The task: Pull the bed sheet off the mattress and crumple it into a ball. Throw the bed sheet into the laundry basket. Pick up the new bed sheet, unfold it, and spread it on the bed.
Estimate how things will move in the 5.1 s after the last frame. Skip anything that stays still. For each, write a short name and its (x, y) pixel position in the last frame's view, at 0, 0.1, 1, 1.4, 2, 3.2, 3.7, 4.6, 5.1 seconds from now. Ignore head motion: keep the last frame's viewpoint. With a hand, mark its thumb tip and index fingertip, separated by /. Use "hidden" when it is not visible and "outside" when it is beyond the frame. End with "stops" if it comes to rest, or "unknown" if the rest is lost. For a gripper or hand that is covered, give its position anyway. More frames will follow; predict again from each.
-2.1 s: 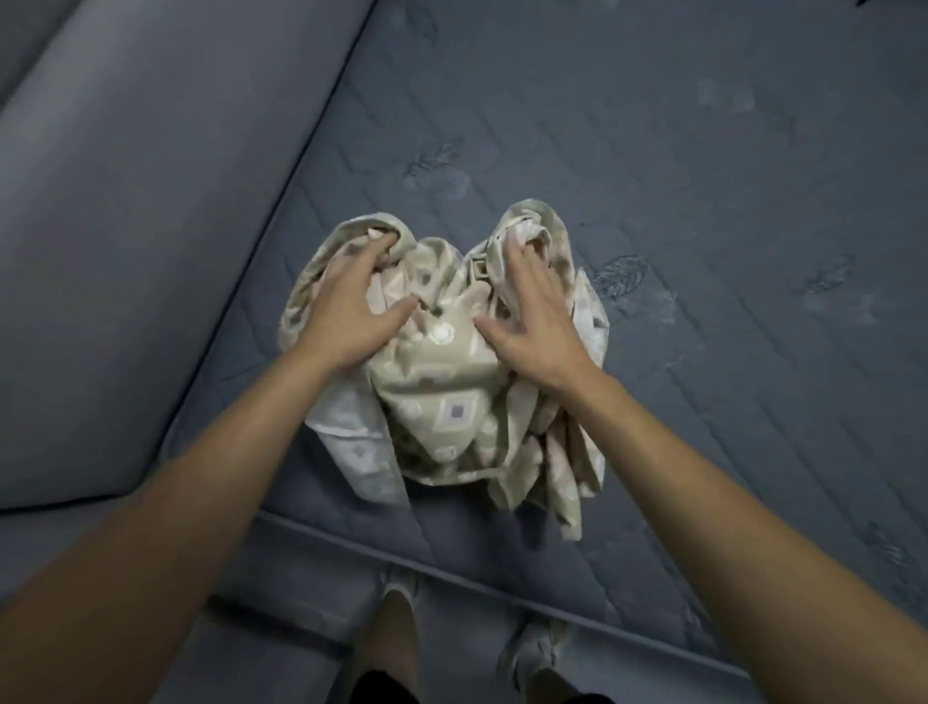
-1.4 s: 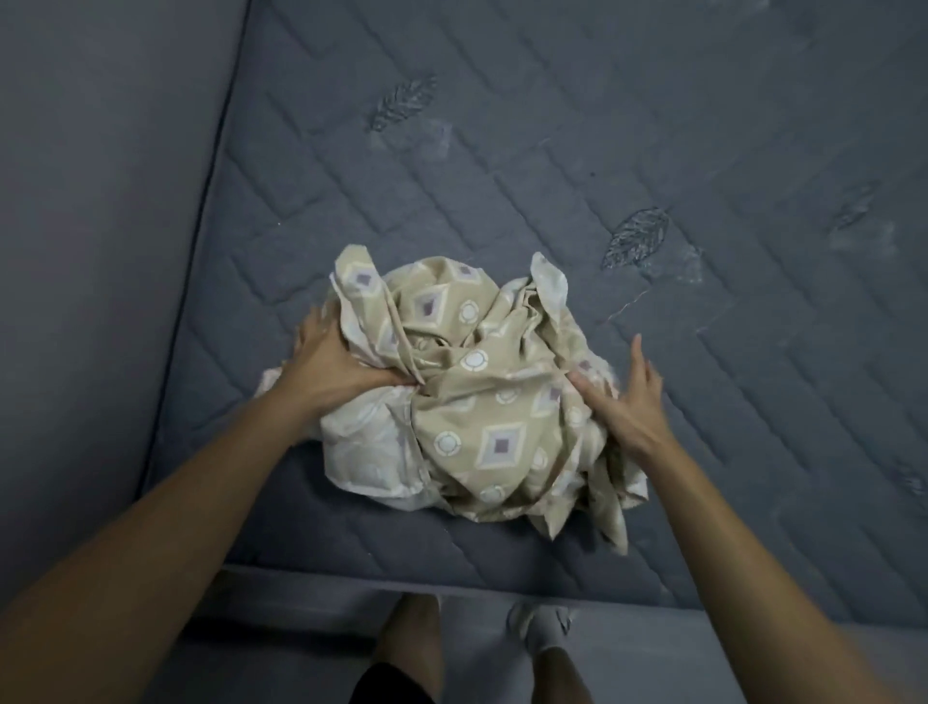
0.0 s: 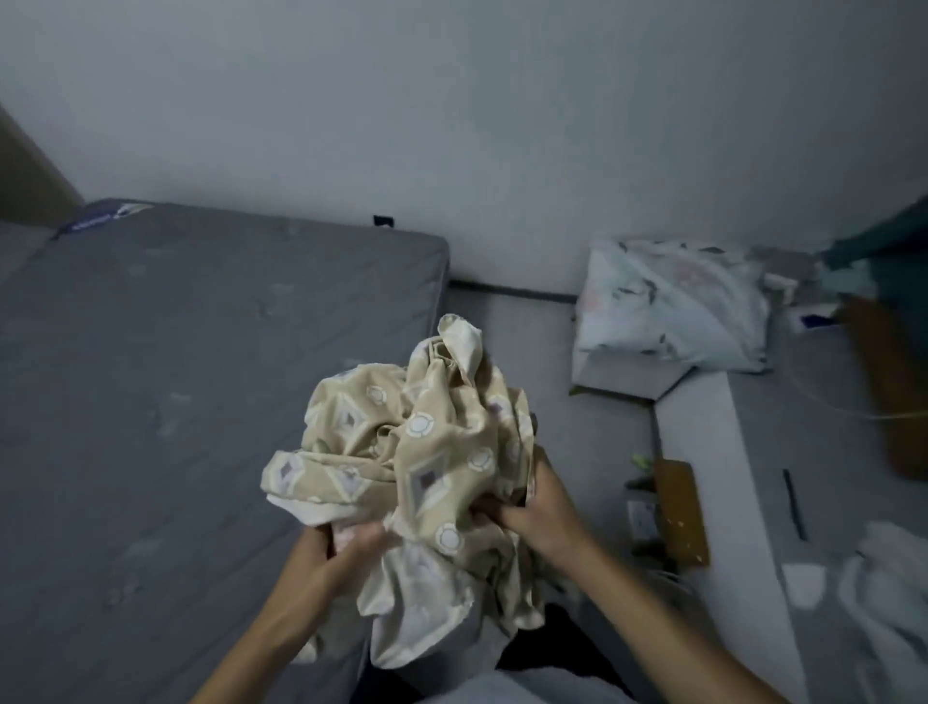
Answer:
beige diamond-patterned bed sheet: (418, 486) (456, 478) (694, 550) (656, 654) (644, 650) (642, 631) stops
left hand: (389, 526)/(373, 483) (454, 525)/(419, 463) (728, 503)/(731, 462) (716, 620)/(709, 585) (679, 629)/(673, 616) (668, 290)/(671, 283) (695, 235)/(700, 224) (724, 253)/(732, 247) (726, 298)/(764, 300)
right hand: (471, 503)/(491, 447) (518, 490)/(543, 435) (801, 543)/(846, 573) (749, 665)/(770, 695) (724, 674)/(734, 696) (728, 323)/(737, 326) (753, 267)/(760, 271) (736, 304)/(754, 317) (736, 312)/(741, 325)

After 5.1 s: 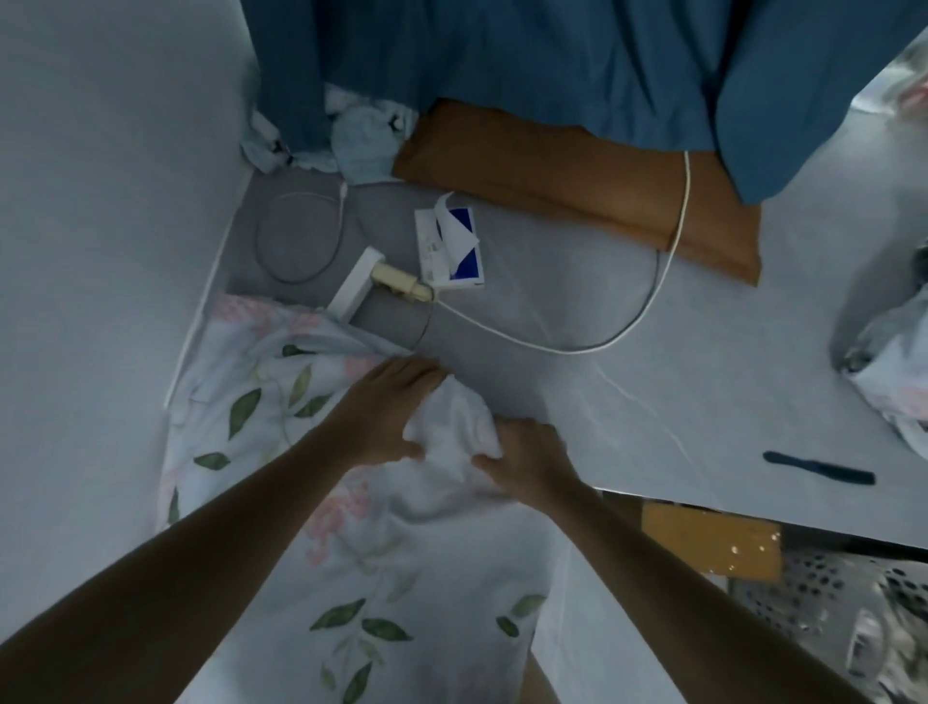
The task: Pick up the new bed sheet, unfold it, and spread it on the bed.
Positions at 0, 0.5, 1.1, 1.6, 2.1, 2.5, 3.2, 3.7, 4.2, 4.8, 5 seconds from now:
pale blue floral bed sheet: (370, 515) (348, 598) outside outside outside outside outside outside outside outside outside
left hand: (425, 457)/(438, 368) (255, 535)/(258, 467) outside unknown
right hand: (472, 454)/(492, 436) (444, 545)/(465, 509) unknown

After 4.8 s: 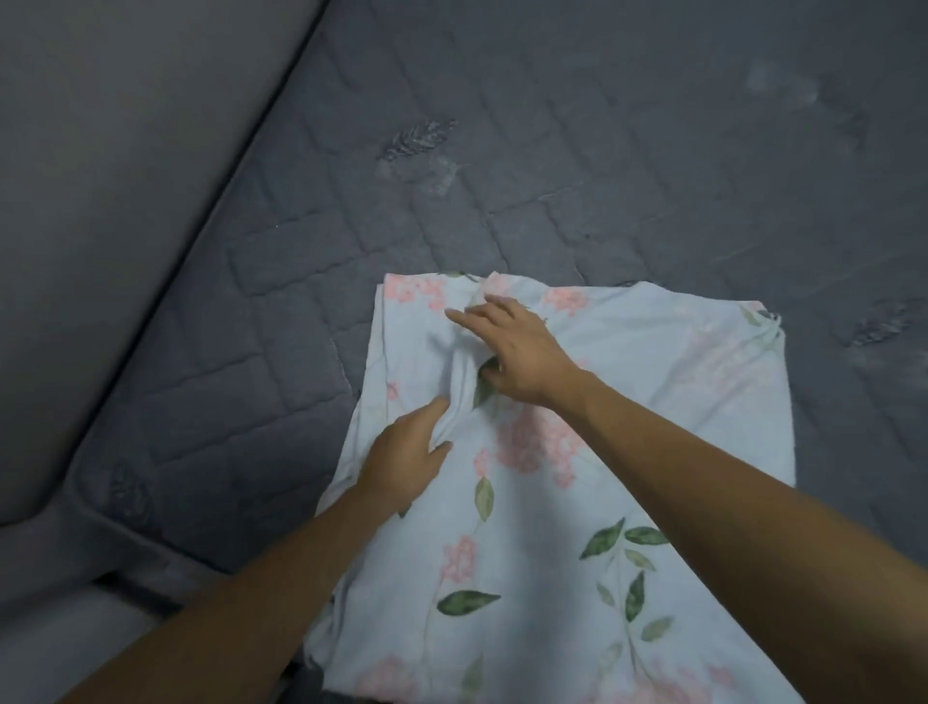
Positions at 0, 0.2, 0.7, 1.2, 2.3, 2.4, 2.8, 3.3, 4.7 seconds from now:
pale blue floral bed sheet: (551, 501) (550, 494) (562, 507) (580, 538) (528, 533) (531, 534) (555, 508) (673, 544) (758, 535)
left hand: (451, 440)/(446, 410) (452, 477)/(444, 472) (484, 528)/(473, 526) (481, 594)/(467, 594) (397, 658)/(400, 641) (419, 639)/(406, 588) outside/(551, 573) outside/(819, 687) (723, 426)/(737, 414)
right hand: (495, 370)/(458, 319) (520, 391)/(520, 392) (636, 425)/(629, 421) (663, 474)/(685, 473) (542, 445)/(551, 418) (554, 451)/(580, 457) (757, 677)/(710, 566) outside outside

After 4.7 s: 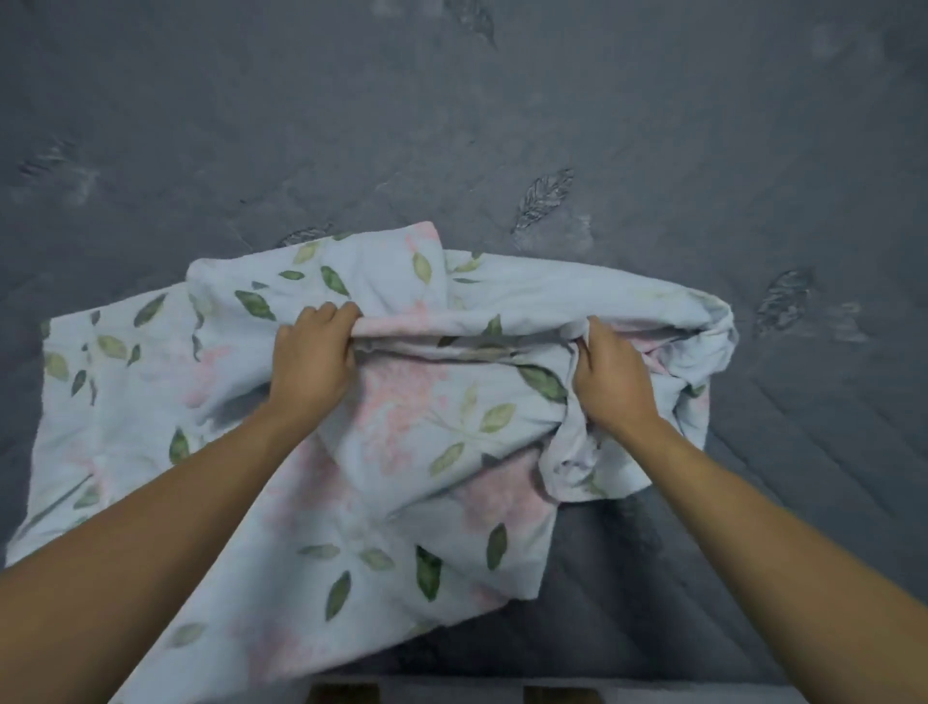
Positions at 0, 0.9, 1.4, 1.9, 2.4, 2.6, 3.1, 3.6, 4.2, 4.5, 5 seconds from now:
pale blue floral bed sheet: (384, 435) (560, 391) (500, 400) (472, 407) (460, 397) (461, 398) (429, 418) (418, 420) (421, 413) (426, 417) (405, 415)
left hand: (341, 346)/(349, 330) (552, 310)/(528, 270) (491, 345)/(488, 349) (480, 333)/(472, 315) (446, 300)/(424, 301) (443, 317)/(420, 324) (407, 347)/(400, 361) (358, 350)/(366, 328) (357, 331)/(340, 295) (346, 355)/(352, 320) (291, 297)/(289, 286)
right hand: (585, 343)/(583, 348) (692, 332)/(689, 297) (665, 273)/(665, 271) (499, 255)/(474, 215) (504, 282)/(517, 272) (495, 291)/(513, 284) (461, 321)/(477, 311) (445, 265)/(434, 214) (456, 316)/(463, 313) (482, 355)/(470, 352) (447, 264)/(419, 250)

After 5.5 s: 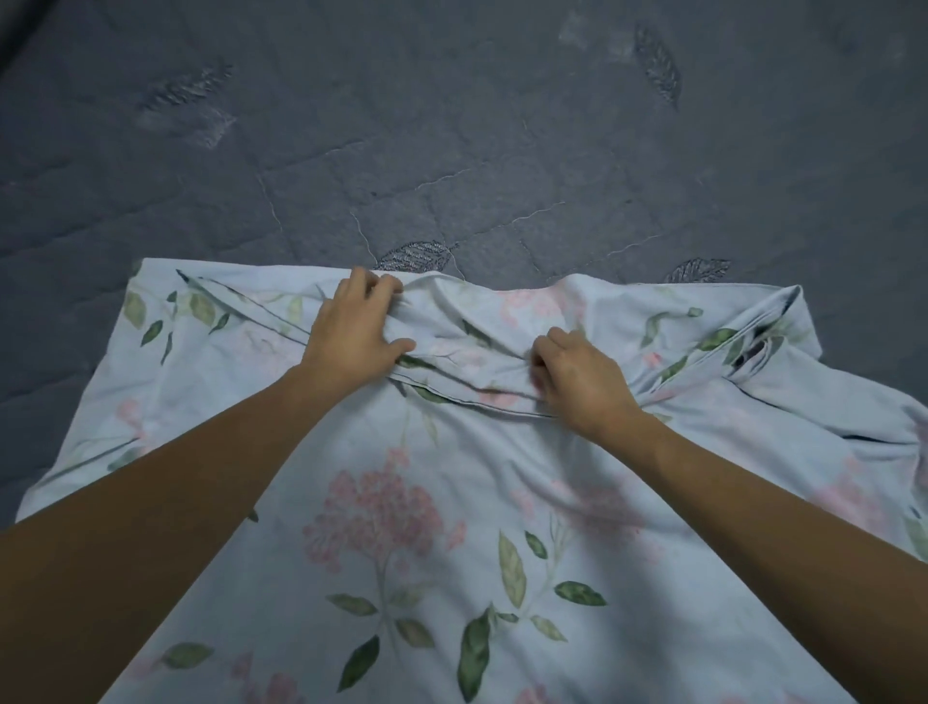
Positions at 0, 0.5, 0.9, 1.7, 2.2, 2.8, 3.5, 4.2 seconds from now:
pale blue floral bed sheet: (478, 486) (475, 483) (476, 489) (477, 503) (485, 520) (488, 542) (495, 536) (501, 527)
left hand: (415, 345)/(397, 297) (380, 310)/(371, 329) (393, 378)/(367, 358) (395, 382)/(389, 385) (389, 387)/(386, 410) (360, 502)/(362, 504) (405, 629)/(405, 629) (408, 427)/(382, 424)
right hand: (544, 370)/(544, 369) (515, 356)/(532, 335) (520, 390)/(531, 355) (551, 382)/(550, 387) (573, 402)/(566, 398) (607, 488)/(603, 493) (619, 625)/(620, 598) (618, 387)/(636, 383)

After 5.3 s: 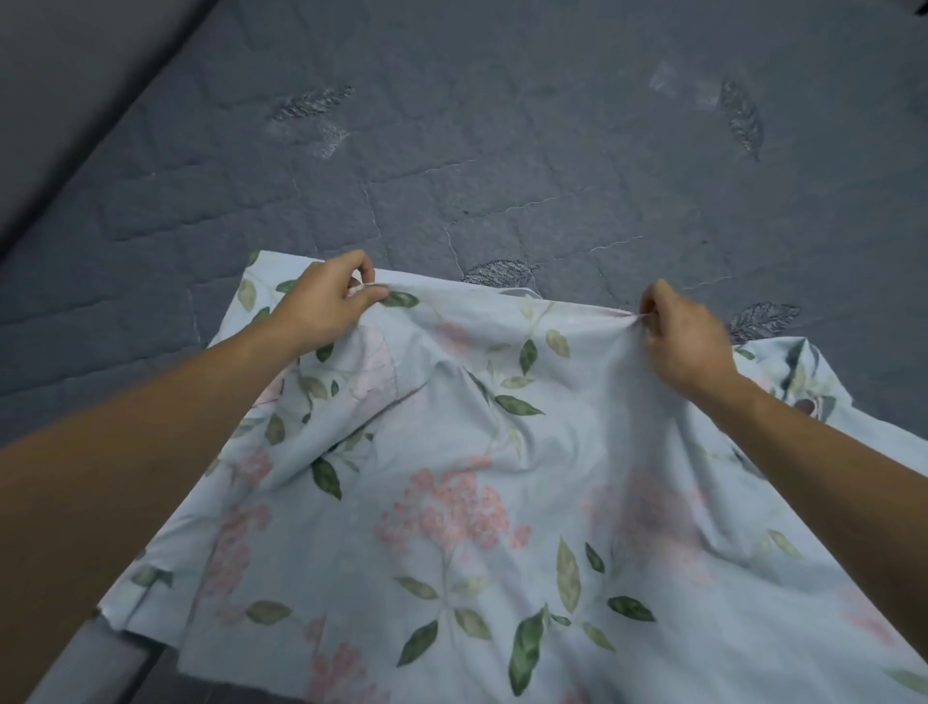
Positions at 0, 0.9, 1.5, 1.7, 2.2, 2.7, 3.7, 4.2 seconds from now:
pale blue floral bed sheet: (493, 479) (586, 585) hidden hidden hidden hidden hidden hidden
left hand: (386, 285)/(367, 290) (404, 493)/(429, 476) unknown
right hand: (660, 323)/(651, 315) (657, 533)/(675, 525) unknown

